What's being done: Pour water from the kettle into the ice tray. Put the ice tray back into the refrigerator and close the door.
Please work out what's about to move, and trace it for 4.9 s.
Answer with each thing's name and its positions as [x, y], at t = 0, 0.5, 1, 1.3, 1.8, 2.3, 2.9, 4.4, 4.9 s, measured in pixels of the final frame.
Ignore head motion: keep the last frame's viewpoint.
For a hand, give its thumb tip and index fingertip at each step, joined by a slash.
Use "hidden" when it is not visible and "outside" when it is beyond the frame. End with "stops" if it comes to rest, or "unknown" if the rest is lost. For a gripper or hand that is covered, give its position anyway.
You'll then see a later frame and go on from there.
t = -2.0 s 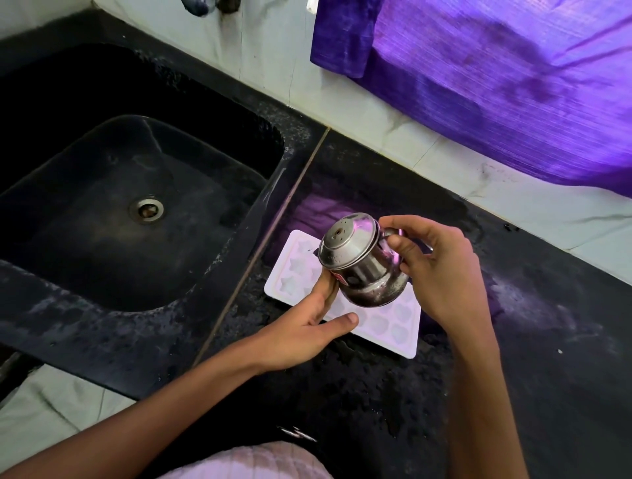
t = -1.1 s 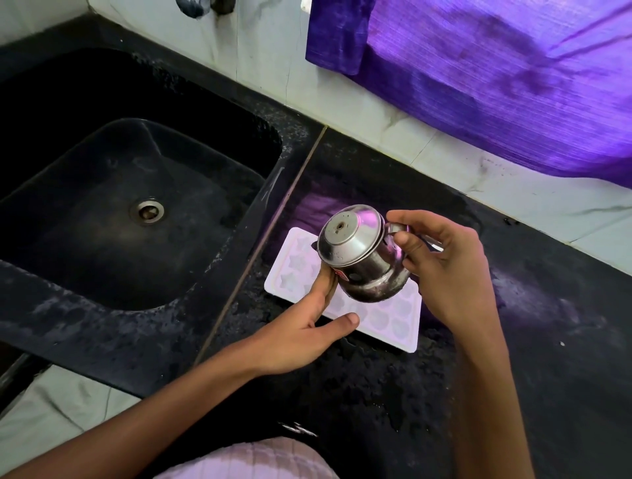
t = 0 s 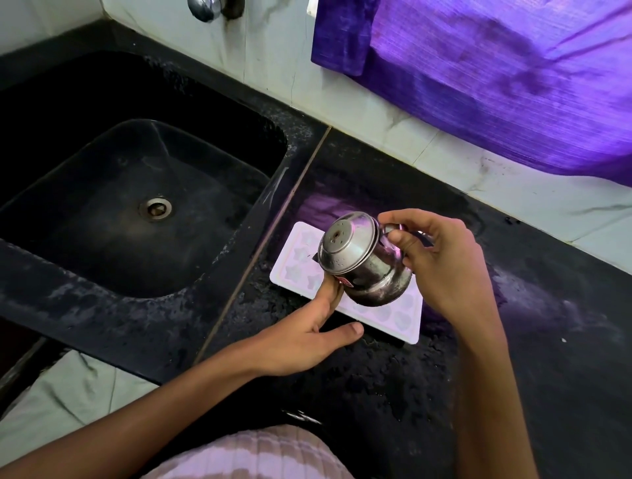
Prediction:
small steel kettle: [363, 258] [365, 252] [368, 220] [384, 180] [367, 159] [356, 164] [359, 169] stops
white plastic ice tray: [345, 290] [345, 290] [345, 290] [345, 290] [345, 290] [345, 290] [345, 290] [346, 282] [295, 264]
left hand: [363, 330]/[350, 257] [367, 323]/[338, 243] [364, 283]/[343, 212] [369, 221]/[365, 169] [347, 177]/[342, 137] [338, 179]/[333, 145] [330, 189]/[327, 167] [264, 284]/[274, 256] [195, 293]/[205, 259]
right hand: [390, 230]/[374, 215] [405, 233]/[386, 223] [414, 218]/[405, 204] [425, 182]/[421, 171] [396, 169]/[392, 157] [383, 174]/[378, 162] [385, 199]/[392, 180] [419, 326]/[410, 312] [379, 287]/[370, 270]

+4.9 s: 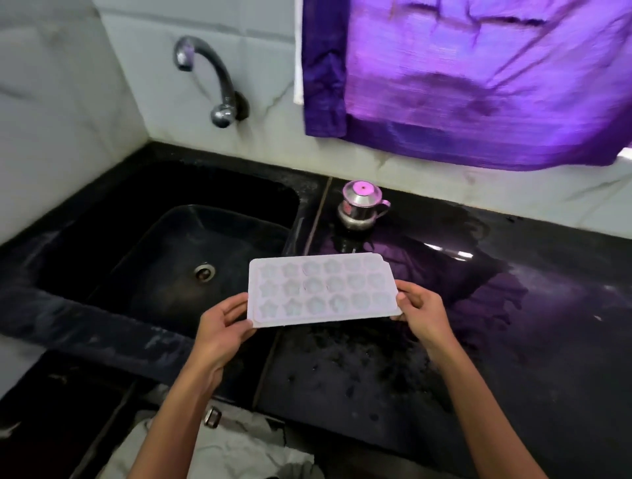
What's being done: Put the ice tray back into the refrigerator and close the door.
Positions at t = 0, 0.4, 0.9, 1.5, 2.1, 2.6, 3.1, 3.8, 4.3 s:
white plastic ice tray: [323, 289] [168, 350] outside hidden hidden hidden hidden hidden hidden
left hand: [249, 327]/[251, 299] [87, 462]/[74, 419] outside unknown
right hand: [397, 294]/[387, 282] [254, 306]/[239, 301] outside unknown

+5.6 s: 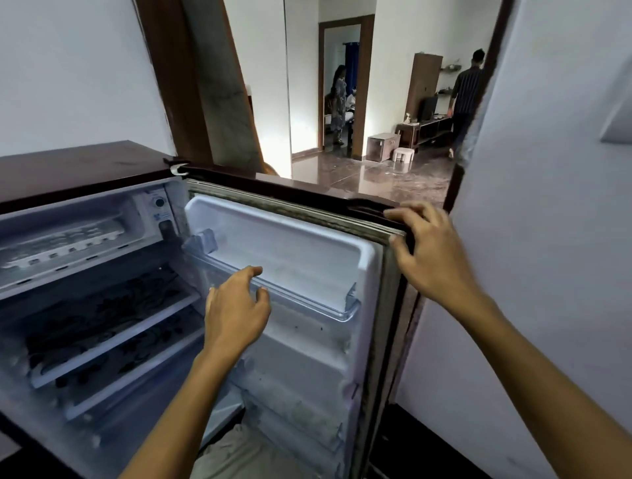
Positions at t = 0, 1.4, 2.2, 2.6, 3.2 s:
maroon refrigerator door: [291, 316] [198, 346] [143, 303] [145, 291] [141, 290]
left hand: [262, 285]/[259, 265] outside/[121, 444] outside outside outside
right hand: [392, 234]/[386, 210] [264, 378]/[266, 325] outside outside outside

